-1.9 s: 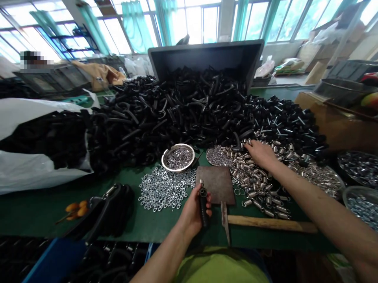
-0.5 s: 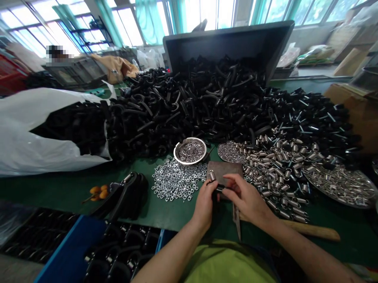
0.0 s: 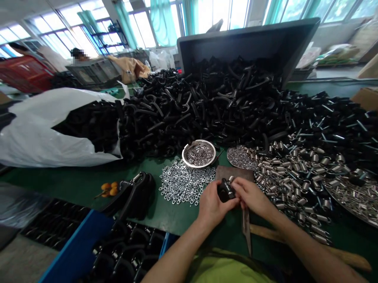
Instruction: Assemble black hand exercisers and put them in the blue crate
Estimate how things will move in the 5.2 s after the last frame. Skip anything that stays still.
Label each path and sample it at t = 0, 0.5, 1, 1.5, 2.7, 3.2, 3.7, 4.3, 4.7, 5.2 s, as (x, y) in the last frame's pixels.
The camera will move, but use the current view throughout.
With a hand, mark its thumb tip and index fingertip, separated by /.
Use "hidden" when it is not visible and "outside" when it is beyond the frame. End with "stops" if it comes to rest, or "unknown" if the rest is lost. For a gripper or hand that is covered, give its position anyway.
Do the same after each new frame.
wooden-handled hammer: (278, 237) (278, 237) (278, 237) (278, 237) (278, 237) (278, 237) (278, 237) (278, 237) (278, 237) (306, 239)
black exerciser handle with spring: (224, 191) (229, 195) (229, 194) (229, 196) (219, 194) (222, 198) (224, 197) (231, 188) (231, 199) (231, 197)
left hand: (237, 201)/(224, 184) (234, 207)/(227, 185) (233, 207)/(227, 189) (234, 208)/(228, 190) (214, 177)/(219, 179) (217, 181)/(223, 183) (218, 180)/(226, 184) (234, 194)/(233, 182) (238, 211)/(236, 189) (237, 210)/(230, 191)
right hand: (231, 181)/(231, 188) (196, 157)/(196, 159) (227, 177)/(225, 178) (230, 186)/(230, 190) (234, 184)/(235, 184) (232, 188)/(233, 189) (234, 187)/(234, 189) (237, 188)/(231, 185) (244, 194)/(238, 192) (282, 236)/(274, 225)

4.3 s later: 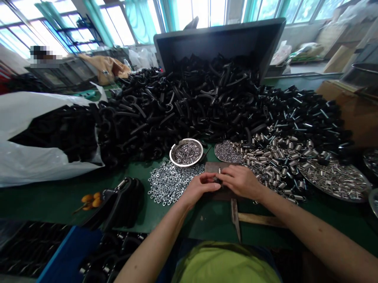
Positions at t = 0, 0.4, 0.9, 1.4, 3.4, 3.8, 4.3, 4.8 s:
wooden-handled hammer: (275, 222) (275, 222) (282, 218) (272, 198) hidden (254, 211) stops
black exerciser handle with spring: (217, 182) (219, 193) (219, 191) (218, 190) (229, 194) (228, 207) (237, 228) (226, 229)
black hooked exerciser handle: hidden hidden hidden hidden (108, 119) (192, 202) (210, 218) (208, 215)
left hand: (220, 188)/(219, 176) (226, 203)/(223, 183) (225, 202)/(218, 185) (226, 203)/(218, 185) (116, 125)/(114, 121) (205, 194)/(202, 173) (233, 225)/(228, 192) (227, 201)/(217, 186)
right hand: (224, 182)/(218, 179) (230, 187)/(225, 185) (265, 219)/(259, 210) (260, 193)/(249, 181) (227, 182)/(225, 186) (230, 185)/(226, 189) (235, 201)/(235, 211) (232, 204)/(225, 202)

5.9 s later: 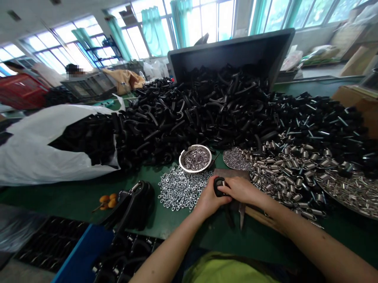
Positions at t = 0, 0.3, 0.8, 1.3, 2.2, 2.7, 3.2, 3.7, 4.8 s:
wooden-handled hammer: (272, 224) (272, 224) (272, 224) (272, 224) (272, 224) (302, 228) (293, 232) (310, 242) (297, 235)
black exerciser handle with spring: (229, 208) (226, 205) (226, 205) (226, 205) (228, 207) (228, 206) (224, 202) stops
black hooked exerciser handle: (218, 190) (213, 198) (213, 198) (213, 198) (217, 185) (215, 189) (215, 187) (239, 202) (239, 207)
left hand: (230, 201)/(220, 178) (201, 167)/(201, 165) (194, 161)/(195, 159) (208, 182)/(209, 182) (220, 192)/(221, 192) (211, 203)/(221, 188) (216, 202)/(221, 189) (242, 217)/(238, 202) (233, 162)/(234, 161)
right hand: (220, 186)/(225, 188) (211, 165)/(211, 167) (198, 160)/(198, 160) (222, 163)/(221, 165) (227, 183)/(223, 182) (269, 212)/(262, 205) (267, 212)/(259, 197) (278, 220)/(270, 210) (246, 161)/(243, 160)

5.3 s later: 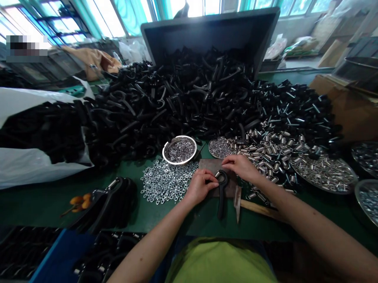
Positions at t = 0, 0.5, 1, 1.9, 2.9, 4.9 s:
wooden-handled hammer: (272, 214) (272, 214) (277, 216) (260, 180) (257, 196) hidden
left hand: (218, 184)/(218, 183) (218, 184)/(217, 183) (218, 184)/(216, 184) (219, 184)/(216, 180) (210, 194)/(209, 192) unknown
right hand: (223, 165)/(222, 166) (220, 172)/(220, 172) (254, 199)/(251, 194) (250, 178)/(242, 165) (250, 197)/(239, 179) (97, 199)/(107, 194)

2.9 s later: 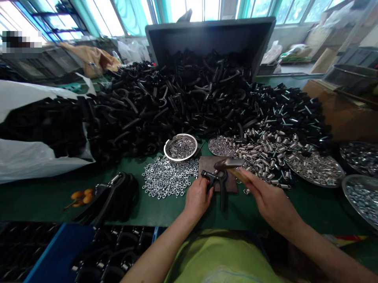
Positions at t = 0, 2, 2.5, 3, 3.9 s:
stack of black hand exercisers: (113, 199) (104, 199) (110, 194) (100, 202) (104, 208)
right hand: (248, 188)/(239, 172) (103, 190)/(111, 187) (110, 175)/(120, 169) (93, 183)/(99, 172) (90, 235)/(107, 183)

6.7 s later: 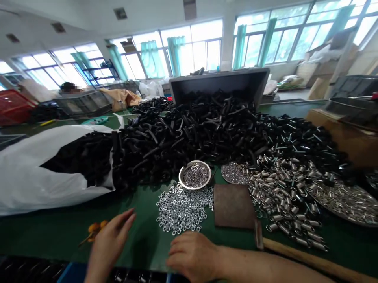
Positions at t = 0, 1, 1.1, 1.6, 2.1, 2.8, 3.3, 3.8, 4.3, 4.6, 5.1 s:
black exerciser handle: hidden (217, 151) (215, 153) (183, 214) (207, 223) (209, 216) (214, 218) (222, 236) (236, 250) (239, 250) (236, 235)
metal coil spring: hidden hidden hidden (283, 172) (253, 222) (254, 227) (245, 228) (240, 223) (244, 226) (245, 225) (239, 215)
right hand: (173, 271)/(167, 268) (287, 173)/(284, 174) (283, 174)/(283, 173) (286, 174)/(284, 171) (252, 224)/(248, 222) (252, 227)/(248, 225) (243, 232)/(240, 227) (239, 224)/(237, 220) (241, 230)/(235, 224) (245, 223)/(240, 219) (256, 214)/(255, 216)

